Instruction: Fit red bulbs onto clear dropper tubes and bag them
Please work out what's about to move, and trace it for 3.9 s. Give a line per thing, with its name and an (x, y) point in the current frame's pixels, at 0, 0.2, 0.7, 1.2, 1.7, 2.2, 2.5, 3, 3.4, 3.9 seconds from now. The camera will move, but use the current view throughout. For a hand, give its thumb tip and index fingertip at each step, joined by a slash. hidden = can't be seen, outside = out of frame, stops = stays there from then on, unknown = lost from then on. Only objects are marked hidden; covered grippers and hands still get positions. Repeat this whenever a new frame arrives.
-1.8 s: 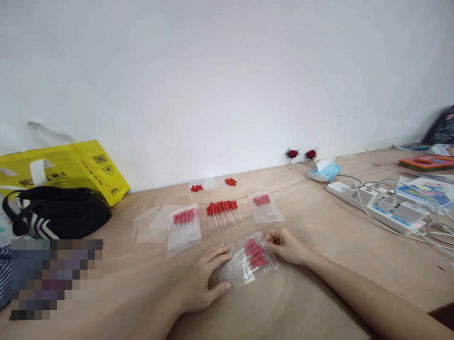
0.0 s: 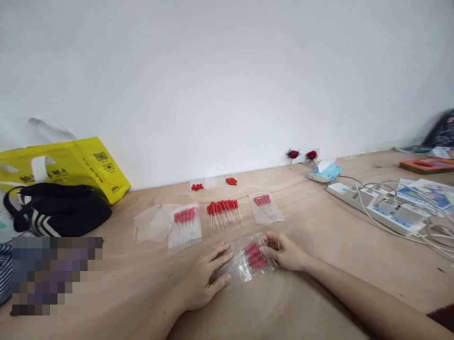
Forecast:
clear zip bag filled with droppers: (248, 260) (247, 261) (246, 260) (244, 259) (242, 258) (250, 256) (258, 215) (261, 207) stops
clear zip bag: hidden hidden hidden hidden hidden (148, 224) (148, 224) (152, 226) (207, 239) (238, 255)
red-bulb dropper: (238, 211) (238, 211) (238, 211) (238, 211) (238, 211) (238, 211) (238, 211) (241, 206) (241, 210) (272, 218)
left hand: (228, 277)/(235, 255) (228, 277)/(235, 256) (228, 277)/(235, 255) (226, 276)/(234, 252) (229, 275)/(234, 253) (186, 235)/(186, 229) (155, 233)/(150, 227) (144, 233)/(145, 233) (203, 253)/(215, 249) (225, 272)/(231, 248)
right hand: (259, 249)/(262, 251) (259, 256)/(265, 255) (259, 254)/(263, 253) (256, 249)/(259, 254) (259, 247)/(268, 253) (260, 223)/(264, 224) (262, 196)/(260, 197) (241, 205)/(240, 205) (238, 206)/(238, 200) (270, 214)/(275, 205)

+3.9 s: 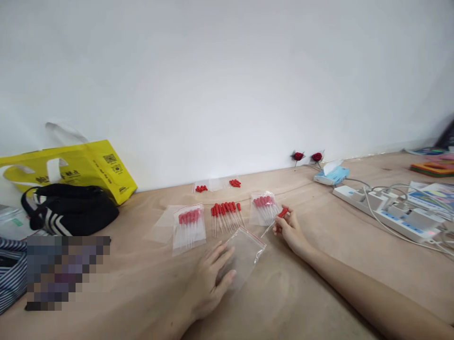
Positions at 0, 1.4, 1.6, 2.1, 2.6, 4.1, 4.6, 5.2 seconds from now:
clear zip bag: (243, 257) (248, 266) (240, 265) stops
red-bulb dropper: (277, 220) (251, 267) (244, 265) (244, 265) (244, 265) (244, 265) (244, 265) hidden
red-bulb dropper: (240, 213) (240, 213) (240, 213) (240, 211) (274, 219) (244, 259) (244, 259) hidden
red-bulb dropper: hidden hidden hidden hidden (235, 213) (236, 208) (275, 224) (247, 252)
left hand: (229, 274)/(235, 250) (231, 293)/(241, 251) (228, 285)/(235, 255) (222, 284)/(234, 270) (225, 281)/(235, 263) (227, 287)/(236, 266) (227, 285)/(237, 262) (225, 285)/(234, 254)
right hand: (274, 216)/(279, 207) (260, 256)/(259, 261) (251, 220)/(253, 223) (237, 210)/(238, 209) (274, 214)/(275, 204) (234, 205)/(236, 205) (283, 208)/(284, 210) (256, 245)/(258, 246)

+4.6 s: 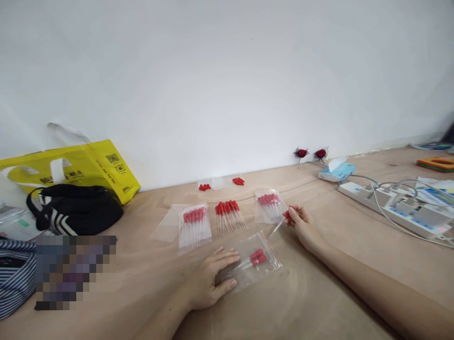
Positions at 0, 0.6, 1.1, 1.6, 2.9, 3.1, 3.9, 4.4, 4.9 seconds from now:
red-bulb dropper: (282, 222) (254, 251) (249, 254) (249, 254) hidden hidden hidden hidden hidden
red-bulb dropper: (238, 212) (238, 212) (238, 212) (241, 206) (249, 249) (248, 250) (245, 246) (245, 246) hidden
red-bulb dropper: hidden hidden hidden (241, 215) (241, 215) (241, 215) (247, 209) (285, 225) (279, 236)
left hand: (235, 284)/(244, 260) (233, 283)/(241, 253) (233, 285)/(241, 259) (234, 286)/(241, 260) (232, 282)/(239, 249) (233, 282)/(239, 249) (231, 282)/(242, 261) (235, 282)/(244, 256) (235, 282)/(242, 255)
right hand: (289, 206)/(289, 208) (263, 243)/(264, 244) (249, 208)/(250, 211) (237, 201)/(241, 203) (258, 240)/(259, 240) (255, 241)/(253, 252) (242, 207)/(242, 202) (283, 222)/(285, 214) (279, 236)/(281, 235)

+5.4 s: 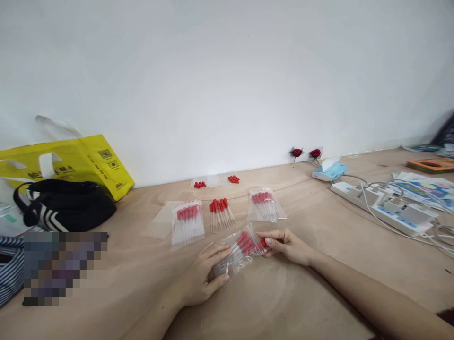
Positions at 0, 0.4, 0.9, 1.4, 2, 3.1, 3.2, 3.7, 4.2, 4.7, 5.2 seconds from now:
clear zip bag: (240, 251) (237, 252) (236, 252) (237, 250) (251, 217) (249, 211) stops
clear zip bag: hidden (159, 222) (159, 222) (159, 222) (159, 222) (142, 245) (137, 246) (234, 255) (241, 252) stops
red-bulb dropper: (258, 247) (250, 253) (249, 252) hidden hidden hidden hidden hidden hidden hidden hidden
red-bulb dropper: hidden hidden hidden (228, 210) (228, 210) (230, 209) (231, 210) (269, 212) (261, 235) (268, 229) (267, 235)
left hand: (225, 277)/(234, 251) (226, 277)/(234, 251) (226, 278)/(234, 252) (225, 278)/(234, 253) (188, 232)/(190, 226) (124, 257)/(126, 256) (117, 264)/(123, 258) (221, 265)/(223, 241) (233, 268)/(237, 246) (228, 269)/(235, 250) (228, 268)/(236, 249)
right hand: (266, 244)/(257, 239) (259, 261)/(263, 252) (256, 247)/(261, 246) (259, 240)/(264, 243) (258, 199)/(257, 192) (234, 214)/(238, 219) (237, 213)/(240, 219) (272, 209)/(272, 213) (261, 225)/(261, 225) (270, 229)/(265, 233) (272, 235)/(268, 237)

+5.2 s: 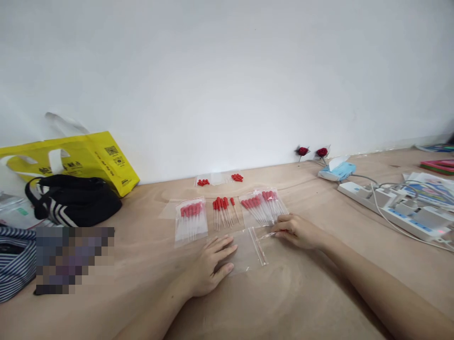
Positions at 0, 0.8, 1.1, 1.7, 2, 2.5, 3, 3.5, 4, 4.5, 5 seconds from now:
red-bulb dropper: (272, 234) (262, 241) (255, 245) (243, 250) stops
red-bulb dropper: (234, 208) (234, 208) (234, 208) (234, 208) (234, 208) (234, 208) (250, 200) (273, 220) (251, 243) (244, 248) (244, 248)
right hand: (277, 235)/(272, 237) (262, 244)/(258, 241) (257, 248)/(257, 242) (248, 250)/(257, 240) (252, 253)/(256, 249) (239, 206)/(238, 203) (250, 200)/(253, 184) (273, 218)/(275, 210) (256, 241)/(258, 237) (252, 221)/(255, 224) (228, 212)/(228, 209)

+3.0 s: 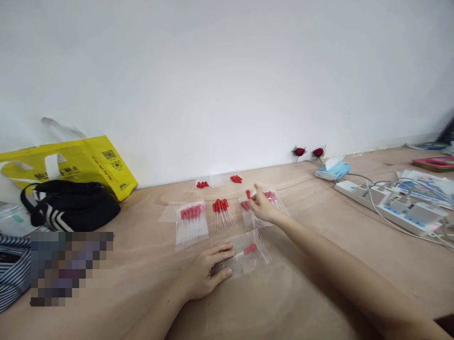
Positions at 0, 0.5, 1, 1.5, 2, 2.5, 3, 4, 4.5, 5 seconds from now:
red-bulb dropper: (250, 201) (273, 219) (253, 243) (246, 248) (246, 248) (246, 248) (246, 248) hidden hidden hidden
red-bulb dropper: hidden hidden (228, 210) (228, 210) (229, 209) (272, 203) (263, 226) (241, 244) stops
red-bulb dropper: hidden hidden hidden hidden hidden (230, 211) (230, 211) (230, 211) (230, 207) (273, 214)
left hand: (231, 271)/(238, 255) (230, 270)/(237, 248) (231, 271)/(236, 244) (231, 271)/(237, 247) (232, 271)/(238, 249) (232, 271)/(237, 250) (231, 270)/(235, 243) (229, 265)/(238, 248) stops
right hand: (250, 201)/(253, 185) (273, 218)/(275, 210) (258, 242)/(259, 237) (252, 222)/(256, 224) (229, 213)/(229, 211) (265, 207)/(269, 193) (263, 224)/(266, 223) (249, 212)/(249, 214) (226, 198)/(227, 200) (280, 198)/(280, 202)

